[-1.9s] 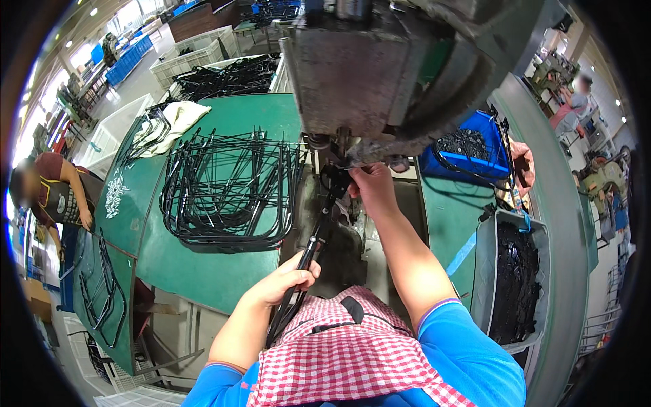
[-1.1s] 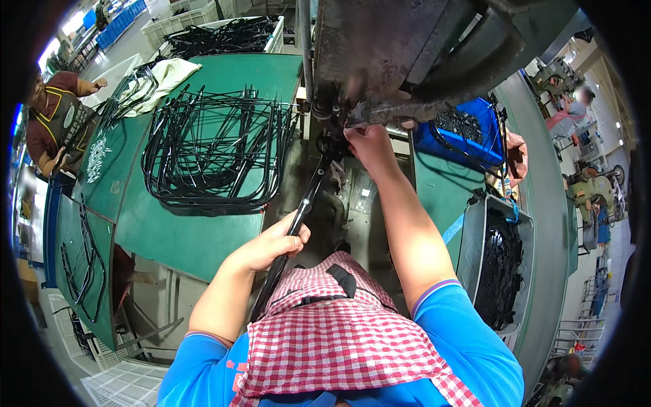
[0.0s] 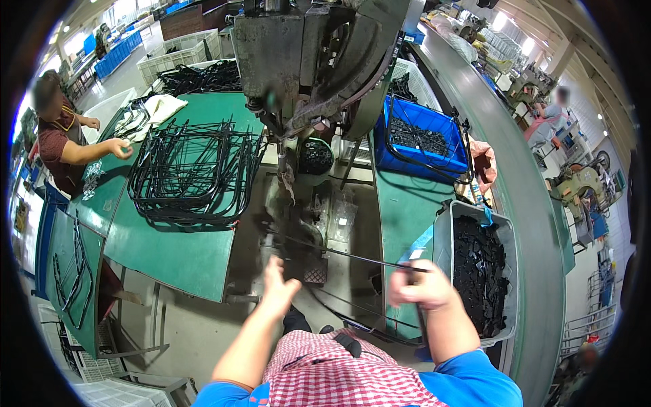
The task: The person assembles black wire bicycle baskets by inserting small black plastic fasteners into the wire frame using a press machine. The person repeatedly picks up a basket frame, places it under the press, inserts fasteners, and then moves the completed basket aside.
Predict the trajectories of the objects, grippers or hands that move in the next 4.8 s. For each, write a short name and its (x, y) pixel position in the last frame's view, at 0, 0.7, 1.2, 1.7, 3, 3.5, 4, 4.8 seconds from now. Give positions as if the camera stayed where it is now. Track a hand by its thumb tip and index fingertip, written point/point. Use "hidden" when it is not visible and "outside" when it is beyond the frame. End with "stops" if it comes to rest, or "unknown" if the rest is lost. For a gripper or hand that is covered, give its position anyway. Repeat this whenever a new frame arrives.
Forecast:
black tubular wire basket frame: (351, 285) (257, 226) (249, 214) (250, 217) (255, 223) (259, 244) (277, 260) (281, 258)
left hand: (293, 285)/(279, 260) (255, 240)/(267, 237) (243, 226)/(256, 227) (241, 228)/(262, 223) (242, 235)/(258, 223) (245, 231)/(255, 218) (246, 230)/(258, 221) (253, 229)/(264, 220)
right hand: (399, 291)/(398, 288) (264, 176)/(266, 190) (260, 169)/(262, 179) (310, 202)/(309, 205) (281, 156)/(281, 159) (263, 141)/(264, 146) (450, 207)/(452, 204) (463, 245)/(461, 248)

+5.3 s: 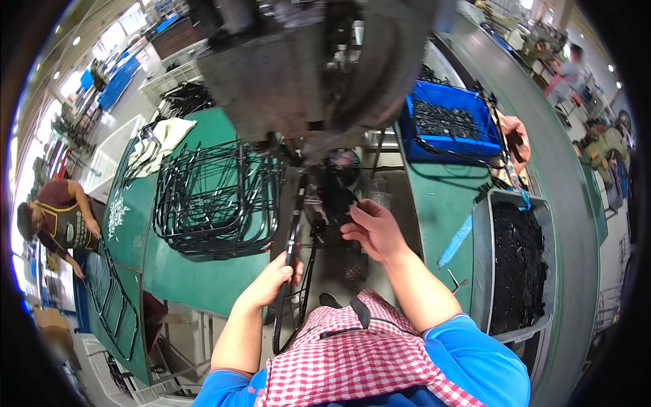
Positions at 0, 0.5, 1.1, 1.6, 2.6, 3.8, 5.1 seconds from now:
black tubular wire basket frame: (295, 259) (266, 250) (269, 247) (269, 246) (291, 290) (462, 125) hidden
flat black bracket plate: (338, 198) (313, 184) (315, 179) (313, 177) (370, 225) (505, 84) hidden
left hand: (291, 268)/(302, 247) (286, 266)/(302, 246) (291, 261)/(305, 245) (294, 254)/(305, 248) (298, 310)/(326, 275) (405, 144)/(406, 139) (159, 234)/(164, 233)
right hand: (359, 207)/(358, 209) (323, 182)/(322, 189) (325, 179)/(324, 191) (312, 191)/(311, 208) (306, 323)/(303, 313) (507, 152)/(507, 150) (247, 214)/(255, 215)

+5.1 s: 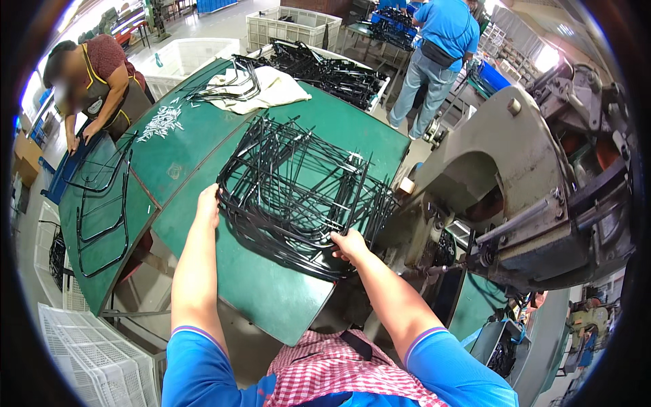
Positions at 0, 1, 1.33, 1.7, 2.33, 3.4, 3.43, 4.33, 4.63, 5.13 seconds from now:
black tubular wire basket frame: (285, 198) (387, 339) (401, 333) (406, 326) (400, 326) (389, 331) (393, 331) (389, 325) (394, 330) (392, 329)
left hand: (216, 186)/(220, 187) (385, 378)/(392, 327) (415, 348)/(404, 315) (421, 336)/(411, 307) (413, 334)/(407, 310) (400, 329)/(400, 324) (404, 331)/(400, 326) (391, 323)/(403, 323) (403, 330)/(398, 325) (396, 332)/(395, 332)
right hand: (331, 234)/(336, 238) (444, 259)/(447, 249) (440, 241)/(442, 231) (439, 248)/(440, 237) (433, 261)/(435, 252) (393, 291)/(393, 286) (396, 292)/(396, 285) (387, 291)/(387, 286) (396, 292)/(395, 283) (395, 293)/(395, 284)

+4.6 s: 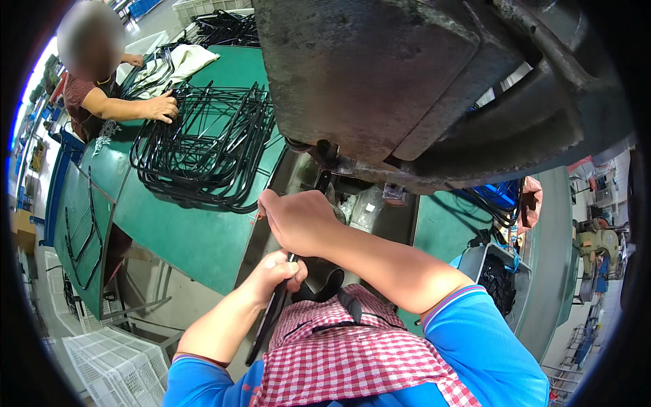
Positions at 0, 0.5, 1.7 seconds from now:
black tubular wire basket frame: (289, 267) (283, 265) (311, 287)
left hand: (294, 266)/(307, 260) (292, 269)/(299, 269) (285, 332)/(311, 303)
right hand: (275, 218)/(275, 209) (273, 220)/(272, 210) (421, 273)/(421, 270)

